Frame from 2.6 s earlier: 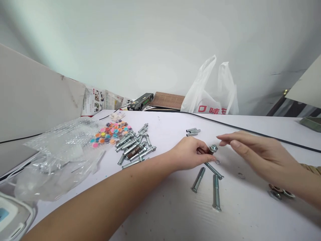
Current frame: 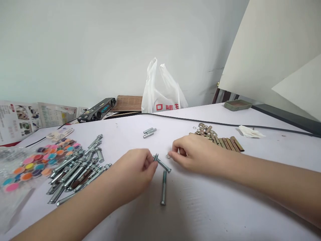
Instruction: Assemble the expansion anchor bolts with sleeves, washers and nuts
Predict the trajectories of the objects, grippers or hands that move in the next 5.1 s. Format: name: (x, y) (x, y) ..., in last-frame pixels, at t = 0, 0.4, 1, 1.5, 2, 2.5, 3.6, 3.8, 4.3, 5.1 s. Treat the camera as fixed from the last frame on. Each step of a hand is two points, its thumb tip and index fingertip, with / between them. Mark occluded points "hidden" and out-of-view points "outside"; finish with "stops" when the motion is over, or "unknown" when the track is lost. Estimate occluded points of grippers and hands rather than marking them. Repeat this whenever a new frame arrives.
silver threaded bolt: (155, 159) (157, 146) (158, 147) (150, 142) (143, 143) (149, 140) (149, 145) (151, 142) (151, 141) (144, 141)
thin silver ring washer: (168, 157) (165, 151) (160, 141) hidden hidden hidden hidden hidden hidden hidden
silver expansion sleeve: (148, 135) (148, 135) (148, 135) (148, 135) (151, 133) (155, 131) (151, 137) (152, 141) (151, 142) (145, 142)
left hand: (155, 161)/(149, 171) (158, 146)/(157, 151) (159, 152)/(158, 155) (153, 146)/(152, 150) (146, 144)/(147, 145) (149, 145)/(152, 146) (152, 146)/(154, 147) (153, 147)/(154, 147) (154, 145)/(151, 150) (150, 143)/(146, 152)
right hand: (171, 153)/(179, 160) (166, 159)/(171, 157) (162, 142)/(163, 142) (174, 127)/(174, 130) (151, 136)/(150, 132) (161, 132)/(167, 131) (145, 134)/(157, 129) (159, 129)/(152, 128) (147, 136)/(149, 139) (164, 134)/(164, 134)

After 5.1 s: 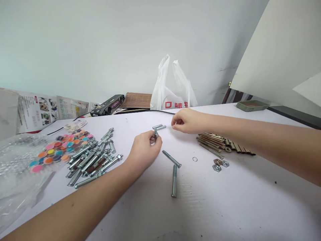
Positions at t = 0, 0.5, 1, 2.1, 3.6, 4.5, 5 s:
silver threaded bolt: (155, 135) (163, 137) (165, 138) (167, 140) (166, 142) (140, 138) (130, 143)
silver threaded bolt: (172, 159) (172, 159) (172, 159) (172, 159) (172, 159) (175, 154) (176, 140)
silver expansion sleeve: (155, 137) (163, 138) (165, 139) hidden hidden hidden hidden
silver hex nut: (217, 168) (217, 168) (219, 168) (168, 138) (167, 139) (141, 134) (133, 138)
left hand: (161, 137)/(156, 145) (169, 141)/(167, 144) (171, 142)/(169, 146) (171, 146)/(168, 150) (171, 146)/(169, 149) (142, 144)/(136, 146) (125, 143)/(122, 143)
right hand: (175, 129)/(175, 130) (226, 177)/(219, 169) (224, 170)/(225, 169) (170, 141)/(165, 137) (181, 126)/(180, 143) (182, 158)/(189, 162) (175, 142)/(184, 148)

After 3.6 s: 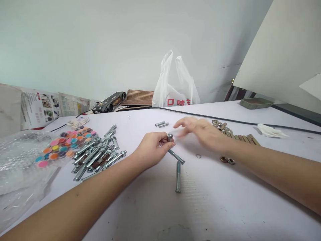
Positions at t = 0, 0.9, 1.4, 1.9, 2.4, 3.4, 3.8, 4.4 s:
silver threaded bolt: (170, 139) (143, 135) (134, 139) (124, 145) stops
silver threaded bolt: (177, 157) (178, 151) (180, 137) (176, 139) (175, 143) (179, 147) stops
thin silver ring washer: (199, 156) (199, 156) (199, 156) (199, 156) (193, 151) (179, 141) (179, 149) hidden
silver hex nut: (170, 136) (144, 131) (136, 134) (127, 138) stops
silver hex nut: (231, 161) (231, 161) (231, 161) (231, 161) (231, 161) (231, 161) (223, 151) (214, 141)
left hand: (174, 143)/(172, 146) (145, 141)/(139, 143) (128, 140)/(125, 140) (181, 138)/(180, 142) (181, 146)/(178, 151) (184, 151)/(182, 154) (184, 152)/(182, 156) (186, 153)/(183, 153)
right hand: (185, 123)/(184, 140) (185, 154)/(192, 159) (179, 139)/(188, 145) (192, 143)/(207, 145) (197, 160)/(202, 157) (178, 142)/(183, 146) (243, 162)/(251, 151) (220, 144)/(220, 141)

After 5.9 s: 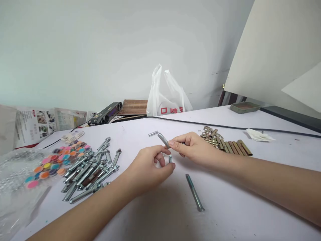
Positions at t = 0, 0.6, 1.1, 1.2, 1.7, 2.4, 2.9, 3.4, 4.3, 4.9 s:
silver expansion sleeve: (164, 140) (167, 147) (167, 149) (167, 151) (170, 161) (169, 163) (169, 162) stops
silver hex nut: hidden hidden hidden (184, 154) (183, 154) (181, 154) (182, 156) (182, 157) (182, 157) (171, 150)
left hand: (170, 166)/(170, 159) (172, 164)/(175, 167) (169, 165)/(168, 168) (162, 165)/(166, 161) (163, 156)/(165, 157) (171, 152)/(169, 159) (167, 154)/(172, 155) (166, 155)/(172, 156) (174, 169)/(174, 156) (174, 166)/(175, 164)
right hand: (169, 143)/(170, 157) (171, 154)/(172, 168) (172, 157)/(160, 152) (171, 159)/(161, 150) (176, 142)/(167, 145) (170, 161)/(165, 160) (169, 165)/(169, 166) (168, 165)/(168, 167) (178, 167)/(175, 169) (174, 151)/(163, 142)

